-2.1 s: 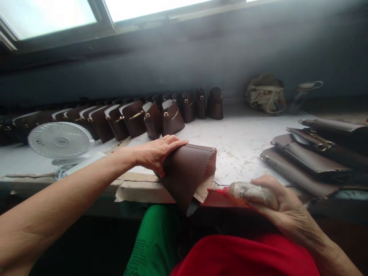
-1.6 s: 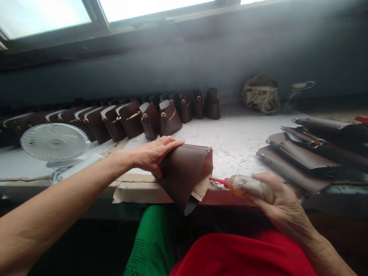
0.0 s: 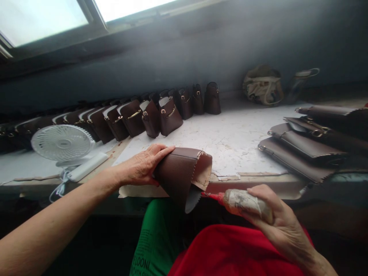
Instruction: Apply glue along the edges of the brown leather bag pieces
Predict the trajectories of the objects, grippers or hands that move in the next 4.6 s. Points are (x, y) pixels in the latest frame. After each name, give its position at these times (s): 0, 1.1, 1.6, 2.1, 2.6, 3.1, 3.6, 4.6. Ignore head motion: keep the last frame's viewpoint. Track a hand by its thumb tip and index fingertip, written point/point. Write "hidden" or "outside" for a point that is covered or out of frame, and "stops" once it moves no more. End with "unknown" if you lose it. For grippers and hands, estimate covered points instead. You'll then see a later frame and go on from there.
glue bottle with red nozzle: (244, 205) (244, 208) (247, 190) (246, 182) (248, 199) (244, 216) (245, 212) (247, 203)
left hand: (158, 181)/(175, 148) (159, 185)/(175, 150) (160, 186)/(173, 150) (161, 188)/(173, 152) (161, 192)/(172, 154) (159, 191)/(171, 157) (158, 190)/(170, 160) (157, 193)/(166, 164)
right hand: (245, 205)/(247, 193) (246, 211)/(249, 197) (246, 193)/(249, 182) (244, 183)/(246, 174) (249, 202)/(253, 190) (243, 217)/(245, 203) (245, 216)/(248, 203) (245, 205)/(251, 192)

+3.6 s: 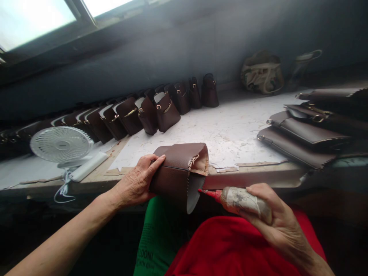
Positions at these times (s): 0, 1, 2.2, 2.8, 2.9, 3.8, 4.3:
brown leather bag piece: (179, 172) (179, 173) (176, 173) (177, 174) (177, 174) (186, 182) (181, 167)
glue bottle with red nozzle: (243, 203) (245, 194) (243, 216) (246, 219) (244, 214) (249, 210) (261, 203)
left hand: (157, 186)/(166, 156) (157, 189)/(162, 159) (158, 192)/(155, 171) (165, 196)/(154, 178) (167, 196)/(154, 175) (176, 185)/(166, 154) (155, 152)/(158, 135)
right hand: (243, 207)/(246, 194) (244, 196)/(249, 183) (245, 221)/(247, 205) (244, 223)/(244, 206) (245, 220)/(245, 204) (248, 214)/(251, 201) (258, 205)/(267, 192)

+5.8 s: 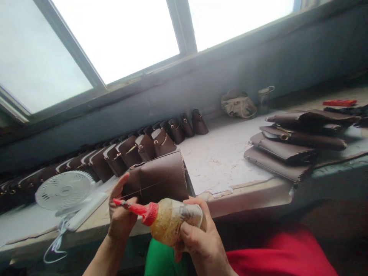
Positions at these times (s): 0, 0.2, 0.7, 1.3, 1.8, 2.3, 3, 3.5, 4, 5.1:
brown leather bag piece: (158, 180) (160, 161) (163, 183) (167, 192) (164, 187) (176, 218) (180, 198) (178, 199) (179, 203) (185, 188)
glue bottle with red nozzle: (174, 220) (175, 193) (171, 213) (172, 211) (221, 209) (278, 224) (278, 222) (256, 202) (261, 212) (243, 183)
left hand: (139, 196)/(129, 175) (141, 187)/(128, 171) (154, 200)/(143, 172) (162, 207)/(161, 173) (146, 201)/(153, 169) (156, 221)/(170, 197) (162, 207)/(172, 176) (160, 210)/(167, 177) (162, 214)/(170, 183) (168, 197)/(182, 160)
right hand: (183, 224)/(185, 205) (185, 203)/(192, 186) (179, 223)/(184, 201) (179, 221)/(184, 201) (229, 217)/(229, 200) (283, 223)/(282, 210) (280, 225)/(282, 207) (251, 201)/(259, 194) (258, 213)/(263, 199) (242, 186)/(245, 176)

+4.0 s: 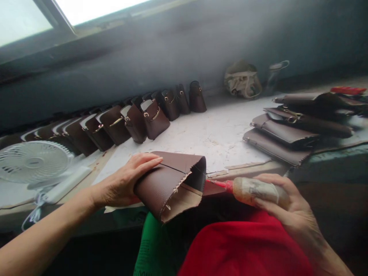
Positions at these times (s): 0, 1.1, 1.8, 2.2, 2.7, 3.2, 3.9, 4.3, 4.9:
brown leather bag piece: (171, 182) (179, 167) (180, 167) (180, 168) (178, 172) (177, 174) (177, 172) (175, 177) (173, 184)
glue bottle with red nozzle: (257, 193) (241, 165) (238, 158) (238, 158) (240, 165) (244, 171) (238, 160) (242, 172) (246, 191)
left hand: (152, 192)/(163, 161) (160, 175)/(177, 137) (160, 176)/(177, 137) (160, 176)/(178, 139) (159, 180)/(178, 146) (157, 187)/(175, 151) (156, 183)/(175, 147) (154, 190)/(171, 155) (149, 194)/(165, 165)
right hand: (254, 195)/(260, 182) (240, 168)/(244, 158) (235, 161)/(241, 150) (235, 159)/(241, 150) (237, 167)/(240, 157) (239, 172)/(241, 162) (233, 161)/(238, 152) (240, 174)/(242, 162) (244, 194)/(243, 179)

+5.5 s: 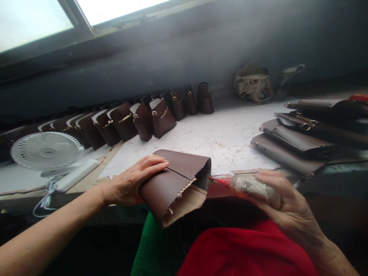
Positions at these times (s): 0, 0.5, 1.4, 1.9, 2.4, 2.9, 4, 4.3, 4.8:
brown leather bag piece: (175, 184) (175, 187) (175, 189) (175, 191) (176, 190) (176, 192) (175, 193) (175, 195) (175, 196)
glue bottle with red nozzle: (252, 189) (254, 202) (254, 219) (256, 207) (268, 218) (253, 225) (253, 220) (253, 237) (252, 229)
left hand: (151, 192)/(168, 166) (151, 193)/(169, 170) (153, 194)/(168, 172) (153, 195)/(169, 173) (152, 194)/(169, 175) (153, 194)/(168, 177) (152, 199)/(166, 181) (151, 200)/(166, 185) (152, 201)/(166, 187)
right hand: (250, 194)/(255, 180) (252, 205)/(255, 190) (252, 221)/(255, 203) (254, 212)/(260, 196) (264, 221)/(272, 205) (251, 225)/(258, 212) (250, 221)/(259, 208) (250, 236)/(254, 218) (252, 231)/(255, 216)

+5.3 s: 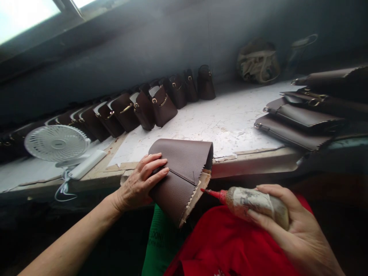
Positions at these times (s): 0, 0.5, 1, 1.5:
glue bottle with red nozzle: (254, 206) (256, 210) (256, 215) (259, 232)
right hand: (252, 208)/(258, 195) (251, 208)/(256, 196) (253, 216)/(257, 202) (252, 228)/(254, 209)

